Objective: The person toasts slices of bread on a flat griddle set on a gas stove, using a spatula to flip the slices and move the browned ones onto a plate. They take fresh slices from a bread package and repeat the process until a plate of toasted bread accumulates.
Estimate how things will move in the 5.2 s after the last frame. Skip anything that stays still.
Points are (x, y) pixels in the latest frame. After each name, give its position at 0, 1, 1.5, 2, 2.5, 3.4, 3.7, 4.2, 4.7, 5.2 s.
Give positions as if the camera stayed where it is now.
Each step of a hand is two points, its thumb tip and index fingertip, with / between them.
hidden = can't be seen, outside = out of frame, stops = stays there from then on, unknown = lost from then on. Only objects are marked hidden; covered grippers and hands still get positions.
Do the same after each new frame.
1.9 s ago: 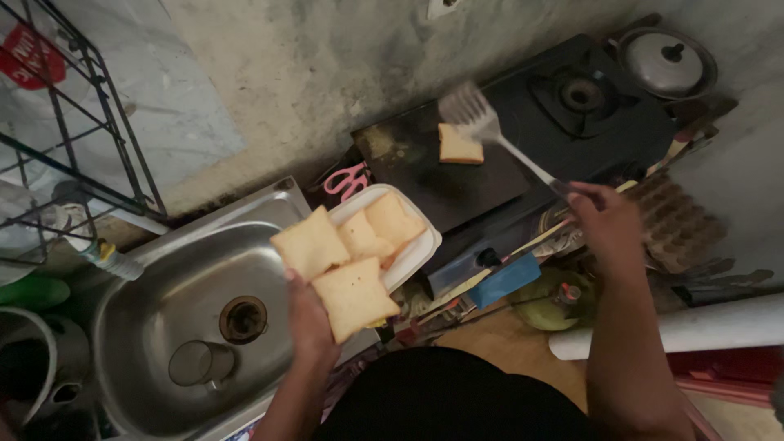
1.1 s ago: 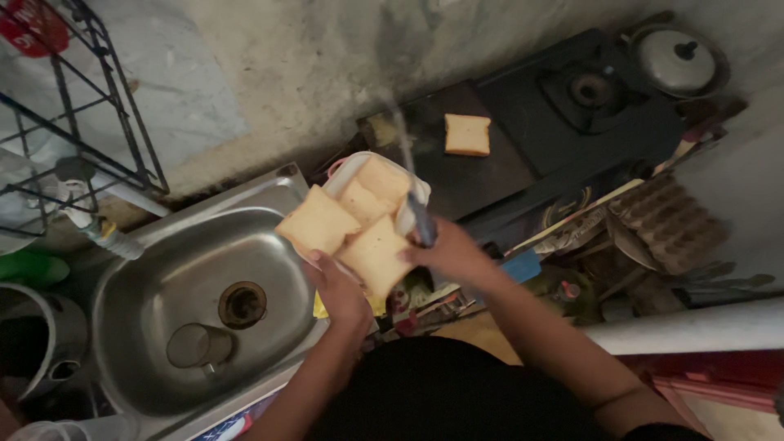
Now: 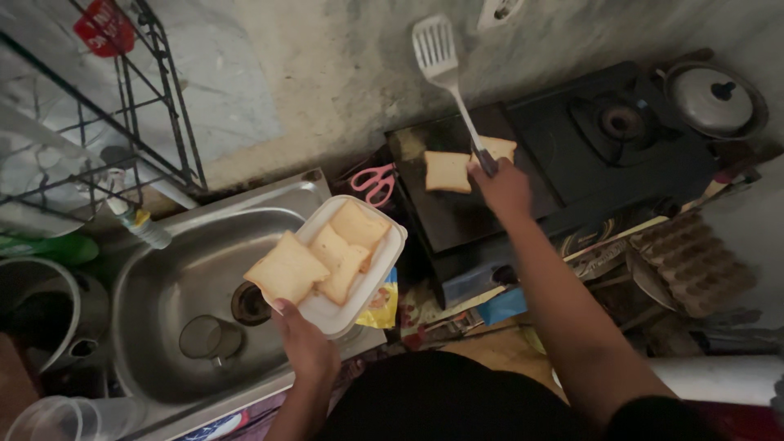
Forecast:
metal slotted spatula: (458, 100) (522, 215) (541, 212) (552, 185) (542, 191) (564, 199) (550, 203) (514, 156) (367, 179) (542, 81)
white plastic tray: (343, 266) (369, 259) (366, 258) (371, 254) (371, 252) (372, 254) (376, 250) (391, 238) (397, 240) (375, 261)
bread slice: (496, 153) (496, 153) (496, 153) (501, 157) (487, 157) (506, 176) (508, 186) stops
bread slice: (448, 172) (465, 183) (466, 200) stops
bread slice: (337, 262) (362, 255) (359, 255) (365, 250) (363, 249) (364, 250) (369, 248) (393, 236) (404, 246) (482, 145)
bread slice: (360, 229) (390, 223) (388, 224) (394, 220) (394, 219) (394, 220) (400, 217) (425, 210) (429, 208) (396, 233)
bread slice: (287, 271) (312, 255) (310, 255) (315, 248) (314, 247) (315, 247) (319, 243) (342, 225) (357, 236) (331, 260)
left hand: (277, 301)/(282, 281) (297, 284)/(310, 263) (294, 286)/(309, 263) (298, 280)/(317, 265) (297, 277)/(312, 260) (298, 275)/(314, 258) (299, 275)/(316, 259) (321, 254)/(337, 238) (348, 265)/(348, 252) (315, 290)/(322, 275)
right hand: (468, 170)/(492, 177) (562, 252)/(576, 239) (577, 252)/(593, 238) (585, 227)/(601, 219) (578, 227)/(593, 216) (603, 236)/(620, 223) (584, 238)/(599, 224) (539, 243)/(536, 247) (417, 250)/(437, 242) (505, 146)/(516, 144)

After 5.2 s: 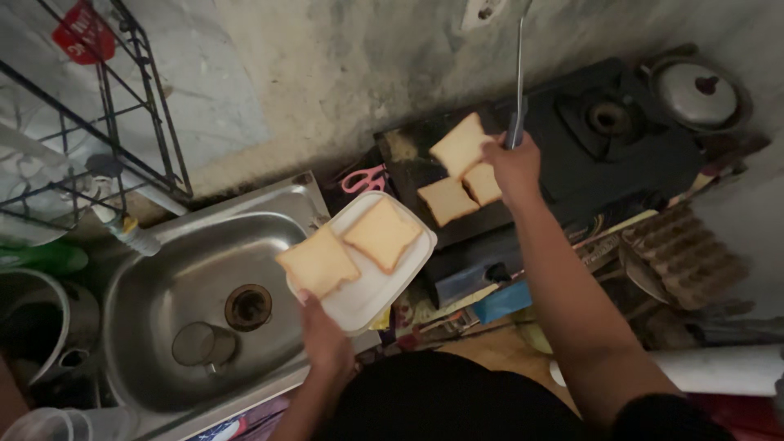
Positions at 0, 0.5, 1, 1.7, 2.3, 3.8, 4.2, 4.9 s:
metal slotted spatula: (519, 80) (503, 75) (536, 150) (497, 186) (489, 201) (382, 165) (539, 182) (694, 176)
white plastic tray: (363, 262) (340, 279) (358, 265) (360, 270) (364, 272) (345, 267) (441, 252) (610, 155)
bread slice: (463, 145) (445, 148) (446, 153) (445, 154) (453, 155) stops
bread slice: (382, 234) (352, 247) (374, 236) (378, 241) (384, 244) (376, 244) (479, 239) (623, 170)
bread slice: (318, 263) (290, 285) (307, 266) (311, 268) (315, 268) (300, 262) (408, 234) (612, 130)
left hand: (302, 293)/(310, 279) (275, 319)/(290, 300) (290, 297)/(303, 275) (292, 297)/(303, 274) (294, 295)/(309, 274) (272, 287)/(300, 268) (346, 266)/(374, 253) (447, 314)/(445, 319)
right hand: (486, 145)/(497, 142) (464, 142)/(482, 145) (527, 193)/(541, 177) (526, 228)/(535, 210) (520, 245)/(528, 227) (427, 255)/(432, 246) (522, 269)/(531, 260) (602, 204)/(618, 206)

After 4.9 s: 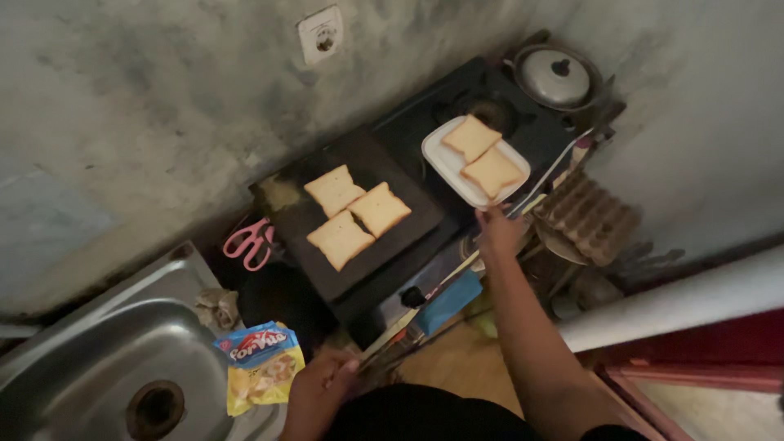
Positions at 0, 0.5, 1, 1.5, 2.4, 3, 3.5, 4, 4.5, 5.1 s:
metal slotted spatula: (557, 162) (529, 149) (529, 172) (426, 229) (442, 238) (401, 256) (402, 259) (408, 250) (419, 244) (428, 241)
white plastic tray: (475, 162) (467, 180) (443, 195) stops
bread slice: (492, 173) (486, 189) (460, 205) stops
bread slice: (472, 138) (457, 159) (435, 171) stops
blue and yellow ForVita margarine pouch: (261, 366) (261, 366) (261, 366) (261, 366) (249, 375) (257, 357) (268, 352) (269, 355) (240, 371) (240, 371)
left hand: (352, 364)/(353, 368) (305, 337)/(293, 329) (272, 308)/(243, 287) (284, 362)/(260, 323) (270, 351)/(203, 331) (233, 332)/(240, 329) (236, 328)/(254, 325) (242, 327)/(257, 326) (237, 324)/(203, 318) (249, 243)/(246, 234)
right hand: (490, 204)/(504, 203) (493, 213)/(499, 219) (513, 232)/(529, 232) (464, 280)/(474, 258) (485, 290)/(496, 270) (450, 301)/(454, 279) (452, 301)/(457, 282) (463, 292)/(466, 272) (467, 287)/(474, 267) (477, 290)/(484, 269)

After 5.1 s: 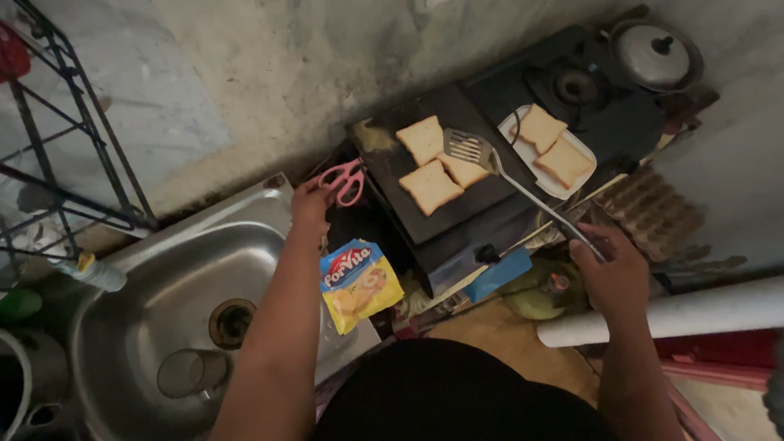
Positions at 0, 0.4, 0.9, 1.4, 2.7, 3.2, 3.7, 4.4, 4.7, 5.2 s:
metal slotted spatula: (529, 196) (523, 197) (522, 201) (513, 197) (526, 186) (509, 195) (491, 200) (544, 188) (553, 199) (559, 187)
left hand: (327, 186)/(323, 178) (321, 192)/(319, 183) (309, 189)/(296, 179) (314, 254)/(302, 244) (313, 193)/(311, 186) (313, 185)/(315, 179) (287, 200)/(283, 197) (345, 288)/(339, 272) (358, 284)/(351, 268) (363, 285)/(356, 268)
right hand: (576, 245)/(584, 228) (571, 245)/(578, 228) (568, 245)/(577, 227) (557, 244)/(567, 227) (566, 238)/(573, 225) (549, 244)/(561, 228) (531, 241)/(541, 225) (576, 231)/(581, 223) (601, 230)/(600, 228) (622, 207)/(605, 216)

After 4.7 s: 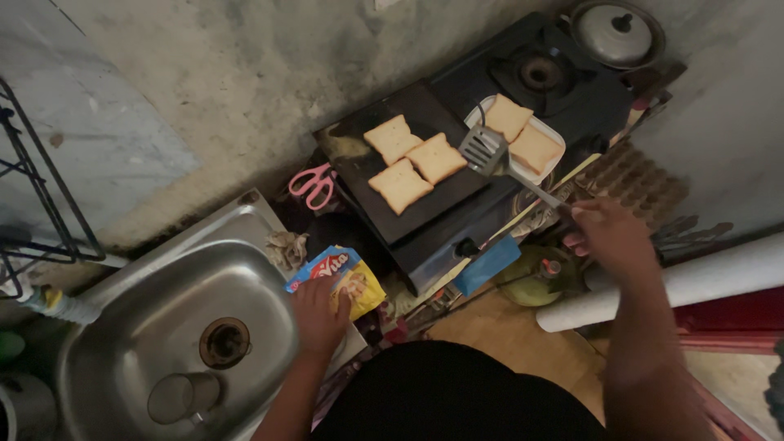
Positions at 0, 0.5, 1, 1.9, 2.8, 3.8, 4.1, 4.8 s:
metal slotted spatula: (529, 185) (535, 172) (490, 177) (473, 201) (511, 196) (439, 226) (431, 233) (493, 168)
bread slice: (436, 158) (436, 158) (404, 177) (418, 148) (429, 145) stops
right hand: (579, 211)/(579, 209) (598, 185)/(583, 196) (556, 209)/(553, 204) (520, 253)/(527, 236) (562, 207)/(569, 199) (510, 249)/(509, 245) (504, 255)/(499, 252) (545, 208)/(547, 197)

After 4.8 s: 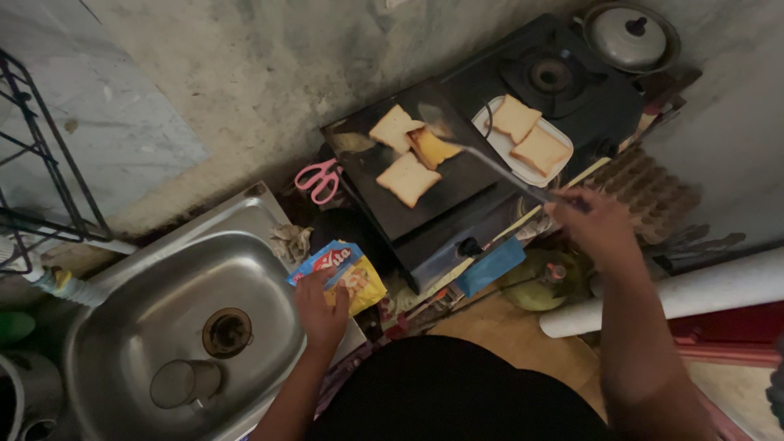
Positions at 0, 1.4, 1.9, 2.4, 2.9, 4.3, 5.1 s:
metal slotted spatula: (500, 168) (467, 228) (446, 219) (426, 227) (478, 190) (491, 145) (499, 119)
bread slice: (408, 179) (408, 179) (395, 172) (366, 174) (398, 171) stops
left hand: (341, 283)/(331, 271) (343, 285)/(334, 272) (340, 273)/(328, 255) (324, 252)/(312, 235) (325, 242)/(307, 221) (339, 233)/(307, 203) (343, 230)/(311, 200)
right hand: (551, 210)/(554, 198) (519, 245)/(527, 231) (482, 265)/(493, 245) (493, 269)/(488, 262) (535, 235)/(533, 241) (530, 191)/(539, 167) (537, 144)/(543, 120)

